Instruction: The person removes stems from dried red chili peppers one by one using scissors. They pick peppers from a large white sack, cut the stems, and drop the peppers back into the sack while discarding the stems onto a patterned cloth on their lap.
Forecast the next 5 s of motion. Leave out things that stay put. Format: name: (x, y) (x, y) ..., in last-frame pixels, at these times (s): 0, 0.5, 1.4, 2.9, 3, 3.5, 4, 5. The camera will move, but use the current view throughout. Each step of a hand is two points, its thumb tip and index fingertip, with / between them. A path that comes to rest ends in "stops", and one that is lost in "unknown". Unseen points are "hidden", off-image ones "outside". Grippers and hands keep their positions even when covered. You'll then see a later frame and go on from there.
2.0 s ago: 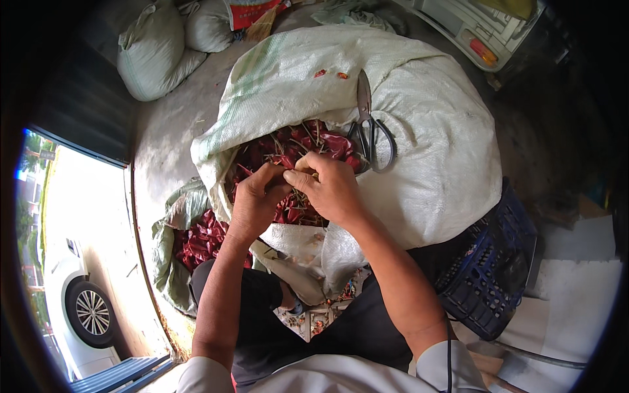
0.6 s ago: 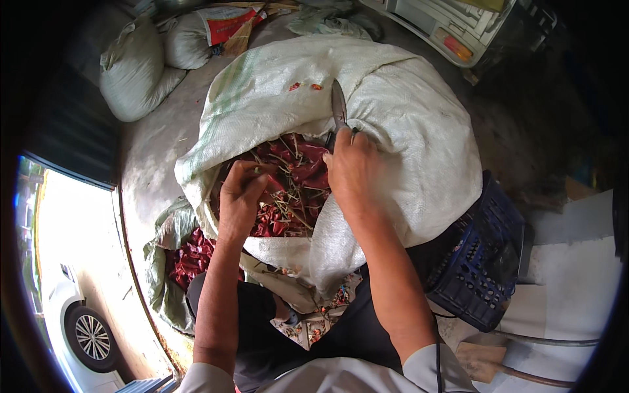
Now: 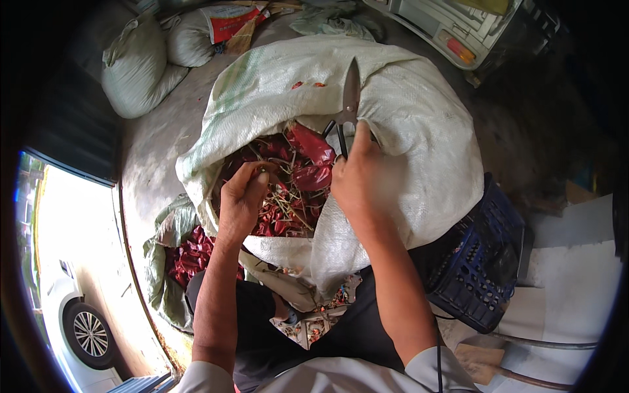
black-handled metal scissors: (349, 115) (334, 114) (317, 158) (274, 194) (276, 196) (280, 195) (341, 127) (342, 132)
dried red chili pepper: (260, 177) (252, 170) (243, 169) (233, 178) (234, 177) (238, 174) (241, 173) (266, 192)
left hand: (266, 175)/(272, 166) (259, 168)/(264, 163) (246, 169)/(255, 154) (240, 174)/(246, 175) (241, 174)/(247, 178) (248, 168)/(257, 177) (254, 172)/(255, 167) (269, 197)/(270, 178)
right hand: (343, 163)/(364, 126) (339, 148)/(353, 115) (307, 177)/(295, 159) (269, 230)/(290, 185) (268, 229)/(290, 187) (270, 219)/(298, 191) (321, 158)/(323, 152) (275, 193)/(288, 190)

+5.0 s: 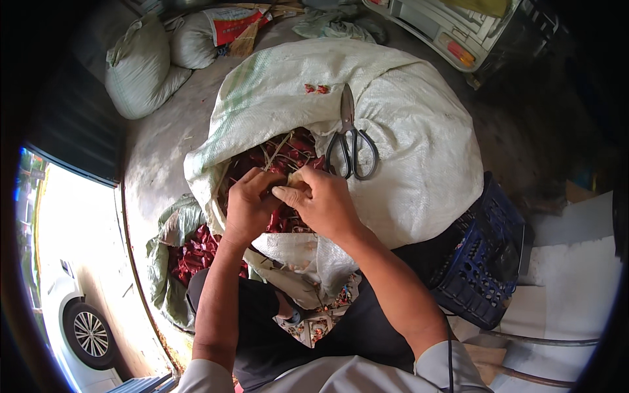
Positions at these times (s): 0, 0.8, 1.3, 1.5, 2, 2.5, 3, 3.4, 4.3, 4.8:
dried red chili pepper: hidden hidden hidden hidden (245, 186) (252, 183) (235, 182) (232, 179) hidden hidden
dried red chili pepper: hidden hidden hidden (309, 171) (309, 171) (309, 171) hidden hidden (269, 184) (267, 187)
left hand: (277, 194)/(278, 175) (285, 189)/(282, 183) (242, 171)/(241, 166) (216, 164)/(219, 166) (258, 182)/(257, 177) (268, 188)/(263, 175) (247, 185)/(236, 179) (252, 174)/(248, 171) (276, 189)/(273, 175) (271, 195)/(273, 181)
right hand: (283, 189)/(296, 187) (297, 163)/(293, 172) (275, 205)/(283, 200) (282, 224)/(274, 216) (277, 201)/(281, 197) (275, 208)/(279, 203) (282, 180)/(282, 175) (316, 180)/(322, 179) (282, 180)/(289, 175) (277, 193)/(282, 192)

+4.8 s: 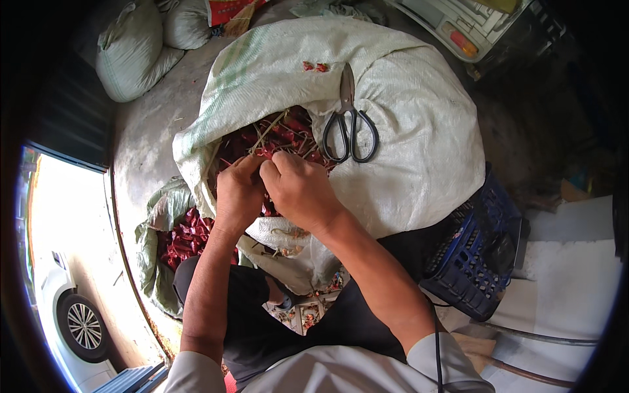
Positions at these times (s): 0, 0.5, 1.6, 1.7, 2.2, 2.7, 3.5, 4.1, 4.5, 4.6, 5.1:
dried red chili pepper: hidden hidden (273, 158) (264, 159) (260, 162) (268, 166) hidden hidden hidden hidden hidden
dried red chili pepper: hidden hidden hidden hidden hidden hidden hidden hidden (259, 144) (260, 145) (272, 155)
left hand: (265, 176)/(267, 161) (203, 154)/(205, 145) (238, 173)/(241, 161) (249, 173)/(252, 155) (263, 176)/(262, 162) (273, 175)/(272, 163) (176, 213)/(170, 207) (252, 161)/(256, 145) (250, 144)/(248, 133) (251, 148)/(249, 136) (270, 170)/(264, 153)
right hand: (272, 174)/(277, 173) (271, 187)/(271, 180) (280, 159)/(290, 147) (275, 162)/(285, 150) (269, 165)/(274, 161) (276, 157)/(281, 162) (318, 133)/(310, 139) (315, 140)/(309, 140) (294, 161)/(294, 163) (284, 166)/(288, 169) (278, 167)/(285, 170)

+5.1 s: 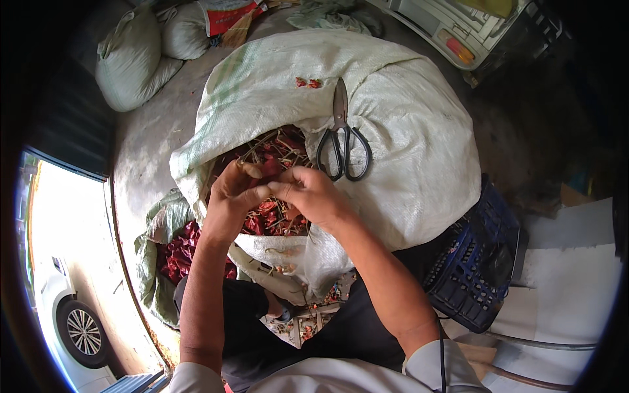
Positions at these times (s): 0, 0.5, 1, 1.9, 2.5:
dried red chili pepper: (263, 175) (262, 181) (272, 190) (249, 182) (234, 177)
left hand: (262, 190)/(255, 174) (263, 183)/(266, 168) (281, 208)/(277, 191) (252, 173)/(254, 175) (251, 182)/(245, 160)
right hand: (269, 187)/(277, 189) (276, 170)/(285, 183) (282, 188)/(294, 195) (337, 139)/(327, 143) (292, 165)/(293, 170)

